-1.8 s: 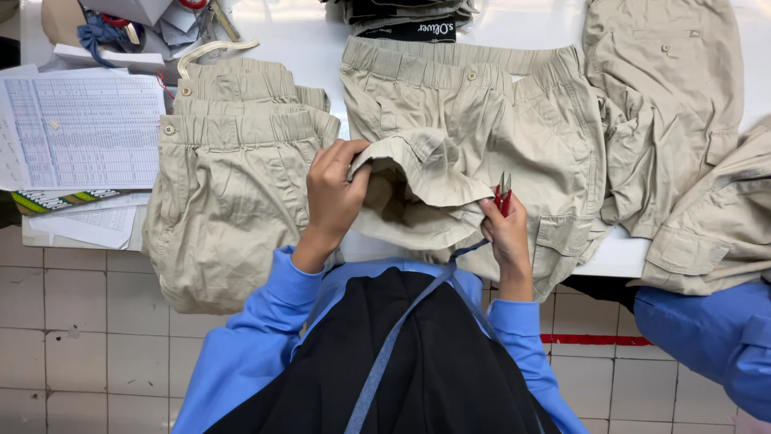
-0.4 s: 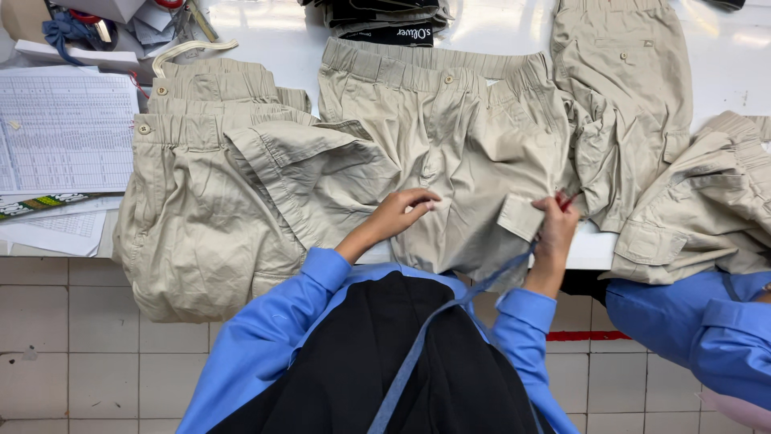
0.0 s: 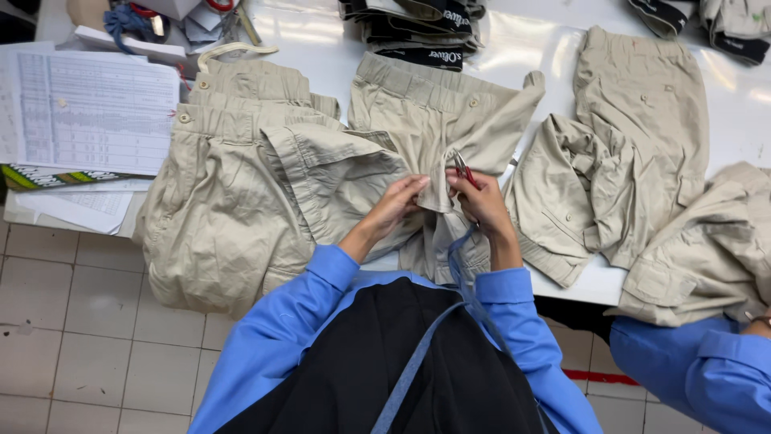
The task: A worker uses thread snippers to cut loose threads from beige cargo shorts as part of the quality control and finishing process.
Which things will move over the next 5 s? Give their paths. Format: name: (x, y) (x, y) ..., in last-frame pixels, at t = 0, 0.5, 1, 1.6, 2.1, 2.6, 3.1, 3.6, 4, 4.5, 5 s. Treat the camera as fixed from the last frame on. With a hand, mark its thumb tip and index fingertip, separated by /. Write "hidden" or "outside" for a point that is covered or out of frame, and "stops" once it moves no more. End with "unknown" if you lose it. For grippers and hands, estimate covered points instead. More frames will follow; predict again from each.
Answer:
red thread snippers: (464, 171) (466, 193) (488, 199) (525, 210) (513, 185) (412, 233) (412, 225) (464, 166) (448, 196) (428, 201) (493, 217)
beige cargo shorts: (422, 163) (415, 156) (420, 155) (412, 160) (411, 161) (408, 163) (409, 168) stops
left hand: (426, 187)/(432, 185) (436, 200)/(433, 195) (442, 198)/(434, 195) (391, 180)/(378, 169) (421, 178)/(433, 172) (416, 183)/(409, 185) (410, 136)/(410, 136) (424, 189)/(426, 167) (387, 173)/(394, 163) (377, 225)/(384, 223) (375, 196)/(365, 165)
right hand: (451, 183)/(448, 181) (457, 197)/(449, 204) (454, 185)/(454, 176) (499, 200)/(499, 206) (499, 188)/(500, 201) (400, 238)/(397, 220) (404, 230)/(398, 221) (451, 165)/(457, 154) (436, 196)/(445, 189) (420, 211)/(426, 206) (473, 217)/(475, 203)

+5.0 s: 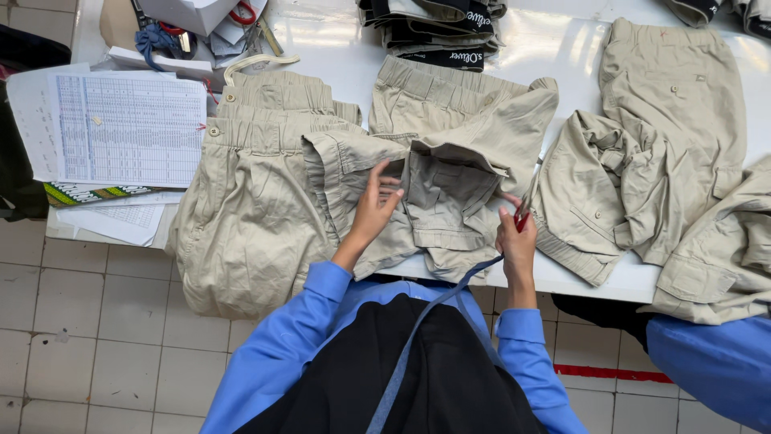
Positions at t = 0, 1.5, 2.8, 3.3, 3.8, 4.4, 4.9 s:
red thread snippers: (522, 216) (469, 206) (575, 198) (756, 341) (584, 119) (615, 150) (575, 196)
beige cargo shorts: (428, 169) (439, 163) (451, 161) (487, 189) (465, 172) (465, 177) (403, 283)
left hand: (401, 198)/(389, 167) (425, 213)/(422, 200) (388, 172)/(392, 168) (367, 186)/(379, 194) (388, 81)/(364, 69) (378, 114)/(378, 106) (312, 277)/(296, 266)
right hand: (501, 216)/(502, 202) (452, 212)/(456, 215) (557, 190)/(554, 194) (724, 312)/(746, 312) (568, 132)/(578, 133) (572, 158)/(583, 158) (720, 237)/(724, 216)

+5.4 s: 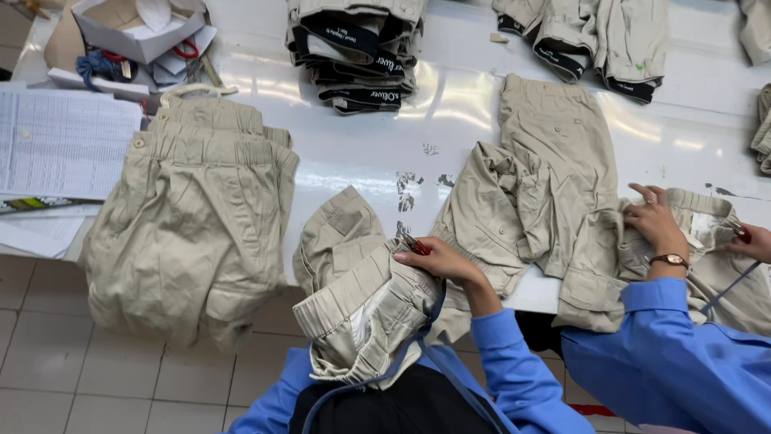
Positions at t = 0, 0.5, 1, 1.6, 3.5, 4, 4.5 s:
red thread snippers: (413, 244) (365, 243) (277, 259) (487, 270) (400, 285) (373, 229) (412, 228)
beige cargo shorts: (361, 295) (335, 310) (128, 346) (182, 242) stops
beige cargo shorts: (500, 217) (500, 217) (500, 217) (497, 211) (321, 324) (350, 370) (374, 362)
left hand: (320, 368)/(315, 341) (323, 408)/(309, 357) outside (194, 193)/(155, 189) (277, 363)/(276, 362) outside (290, 387)/(300, 367)
right hand: (396, 264)/(422, 266) (345, 260)/(356, 261) (242, 277)/(258, 263) (467, 287)/(494, 268) (381, 303)/(391, 266) (356, 236)/(345, 232) (433, 295)/(426, 314)

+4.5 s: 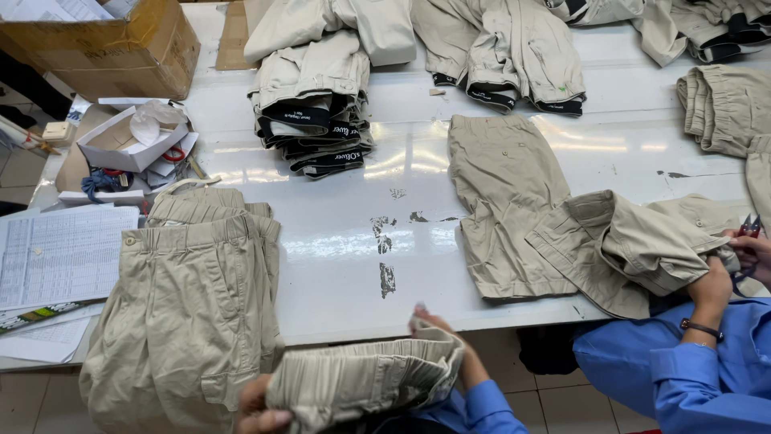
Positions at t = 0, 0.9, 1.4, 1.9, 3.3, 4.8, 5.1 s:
red thread snippers: (383, 254) (439, 244) (441, 266) (443, 261) (452, 207) (464, 268) (459, 265)
beige cargo shorts: (361, 380) (347, 265) (343, 258) (349, 249) (357, 217) (350, 207) (349, 208)
left hand: (284, 420)/(293, 399) (310, 272)/(304, 256) (296, 277)/(293, 261) (329, 251)/(323, 235) (296, 205)/(294, 208) (292, 311)/(289, 295) (286, 308)/(273, 301)
right hand: (418, 313)/(415, 333) (436, 252)/(442, 239) (436, 271)/(438, 260) (437, 268)/(440, 265) (440, 210)/(446, 216) (459, 280)/(452, 270) (455, 273)/(450, 267)

